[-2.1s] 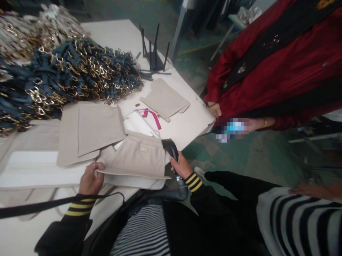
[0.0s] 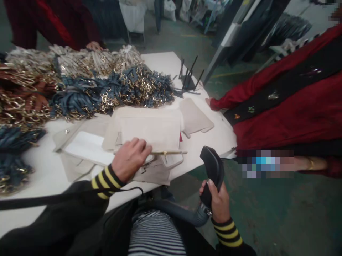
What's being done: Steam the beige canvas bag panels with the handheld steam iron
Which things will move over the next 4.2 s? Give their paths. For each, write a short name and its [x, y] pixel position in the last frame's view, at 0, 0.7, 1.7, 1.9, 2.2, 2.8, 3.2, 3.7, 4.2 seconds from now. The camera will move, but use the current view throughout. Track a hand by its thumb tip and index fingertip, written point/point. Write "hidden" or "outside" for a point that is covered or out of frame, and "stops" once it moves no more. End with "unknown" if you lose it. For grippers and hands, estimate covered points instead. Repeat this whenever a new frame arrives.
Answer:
black handheld steam iron with hose: [214, 171] [152, 171] [176, 177] [179, 169] [177, 171] [193, 188] [183, 183] [188, 168] [183, 147]
beige canvas bag panel with flap: [150, 132] [150, 151] [148, 151] [149, 150] [148, 150] [148, 150] [147, 150] [148, 152] [146, 156]
left hand: [145, 153]/[149, 152] [123, 170]/[123, 169] [128, 169]/[125, 170] [128, 169]/[125, 170] [125, 170]/[123, 169] [167, 168]/[168, 168] [165, 169]/[164, 169] [163, 176]/[163, 179] [122, 140]/[121, 138]
right hand: [209, 179]/[207, 183] [154, 185]/[155, 174] [174, 183]/[177, 184] [175, 178]/[178, 179] [177, 179]/[180, 180] [192, 199]/[192, 197] [187, 196]/[185, 191] [185, 176]/[186, 177] [180, 152]/[182, 156]

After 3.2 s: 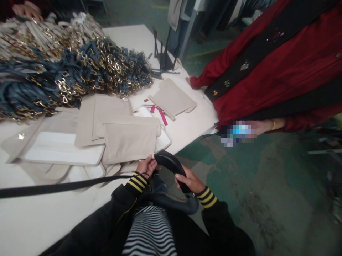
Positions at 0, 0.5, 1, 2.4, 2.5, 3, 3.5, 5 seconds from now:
black handheld steam iron with hose: [172, 164] [175, 148] [168, 129] [139, 134] [137, 134] [114, 140] [124, 123] [138, 130]
beige canvas bag panel with flap: [130, 140] [133, 143] [134, 149] [136, 153] [135, 153] [137, 152] [132, 155] [174, 102]
left hand: [153, 156]/[152, 155] [152, 162]/[153, 165] [98, 134]/[96, 132] [95, 135]/[95, 138] [90, 135]/[90, 138] [97, 137]/[96, 133] [103, 135]/[104, 137] unknown
right hand: [177, 174]/[175, 171] [173, 156]/[174, 157] [165, 135]/[168, 139] [139, 143]/[142, 142] [137, 143]/[139, 142] [117, 148]/[118, 143] [123, 136]/[125, 133] [142, 146]/[141, 137]

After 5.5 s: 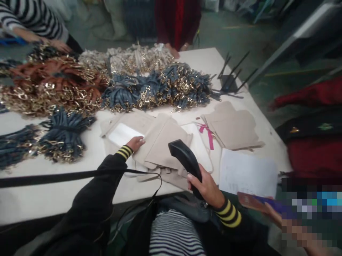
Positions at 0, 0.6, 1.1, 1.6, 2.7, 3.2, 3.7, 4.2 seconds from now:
black handheld steam iron with hose: [186, 159] [154, 170] [165, 153] [165, 134] [177, 137] [175, 134] [172, 136] [186, 143]
beige canvas bag panel with flap: [164, 143] [165, 143] [157, 153] [154, 161] [152, 159] [148, 155] [145, 156] [151, 144]
left hand: [147, 141]/[144, 141] [140, 154]/[141, 154] [136, 162]/[138, 159] [131, 167]/[132, 165] [150, 132]/[147, 128] [154, 124]/[155, 125] [153, 125]/[155, 124] [146, 114]/[147, 108]
right hand: [188, 174]/[187, 170] [156, 183]/[156, 173] [165, 164]/[167, 161] [162, 139]/[166, 138] [174, 141]/[177, 143] [173, 143]/[176, 145] [169, 146]/[172, 146] [185, 152]/[188, 153]

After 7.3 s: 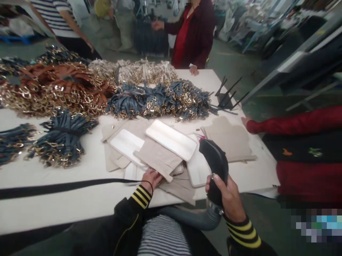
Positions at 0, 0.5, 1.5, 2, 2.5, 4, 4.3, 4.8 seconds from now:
black handheld steam iron with hose: [216, 165] [173, 169] [148, 158] [150, 159] [144, 161] [186, 183] [179, 194] [177, 188]
beige canvas bag panel with flap: [166, 149] [161, 152] stops
left hand: [160, 170]/[155, 169] [141, 165]/[139, 165] [139, 159]/[140, 150] [136, 158]/[136, 156] [136, 158]/[135, 156] [160, 181]/[157, 181] [161, 175]/[158, 176] [159, 177]/[157, 177]
right hand: [213, 173]/[210, 179] [173, 179]/[174, 176] [149, 165]/[151, 164] [150, 171]/[152, 167] [147, 171]/[150, 167] [188, 197]/[188, 192] [183, 211]/[183, 201] [180, 204]/[180, 194]

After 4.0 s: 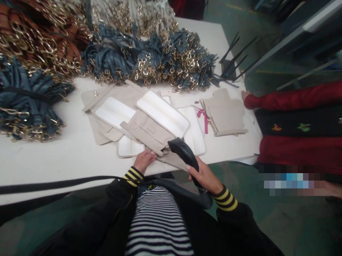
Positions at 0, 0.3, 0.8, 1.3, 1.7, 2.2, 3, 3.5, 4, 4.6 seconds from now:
black handheld steam iron with hose: [185, 154] [177, 163] [175, 158] [199, 148] [210, 143] [202, 137] [211, 140] [215, 136] [250, 156] [215, 141]
beige canvas bag panel with flap: [155, 124] [155, 123] [154, 125] [158, 132] [156, 132] [156, 129] [156, 124] [174, 121] [226, 98] [224, 107]
beige canvas bag panel with flap: [118, 108] [118, 108] [118, 108] [118, 108] [118, 108] [118, 108] [118, 108] hidden hidden [130, 114]
left hand: [157, 153]/[153, 153] [158, 147]/[154, 148] [156, 149]/[153, 149] [141, 130]/[147, 124] [145, 105]/[138, 106] unknown
right hand: [187, 165]/[186, 161] [181, 177]/[180, 169] [179, 172]/[178, 164] [197, 157]/[199, 159] [207, 151]/[207, 156] [201, 145]/[202, 147] [208, 147]/[206, 152] [214, 143]/[210, 149] [246, 162]/[232, 163] [213, 151]/[208, 159]

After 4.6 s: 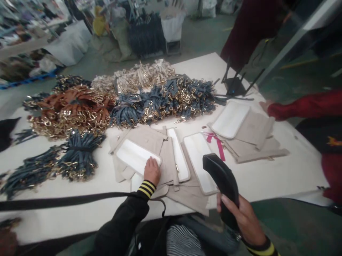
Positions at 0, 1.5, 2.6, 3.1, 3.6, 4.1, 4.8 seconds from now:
black handheld steam iron with hose: [223, 180] [182, 173] [181, 171] [184, 190] [175, 180] [137, 194] [207, 185]
beige canvas bag panel with flap: [142, 151] [156, 173] [160, 173] [155, 166] [162, 171] [165, 172] hidden
left hand: [159, 170]/[161, 161] [172, 153]/[174, 154] [174, 149]/[174, 151] [133, 146]/[133, 143] [135, 166]/[133, 167] [133, 171]/[134, 172] unknown
right hand: [221, 196]/[220, 205] [182, 187]/[185, 186] [178, 184]/[181, 185] [186, 202]/[188, 200] [174, 194]/[179, 197] [141, 207]/[146, 201] [201, 200]/[202, 210]

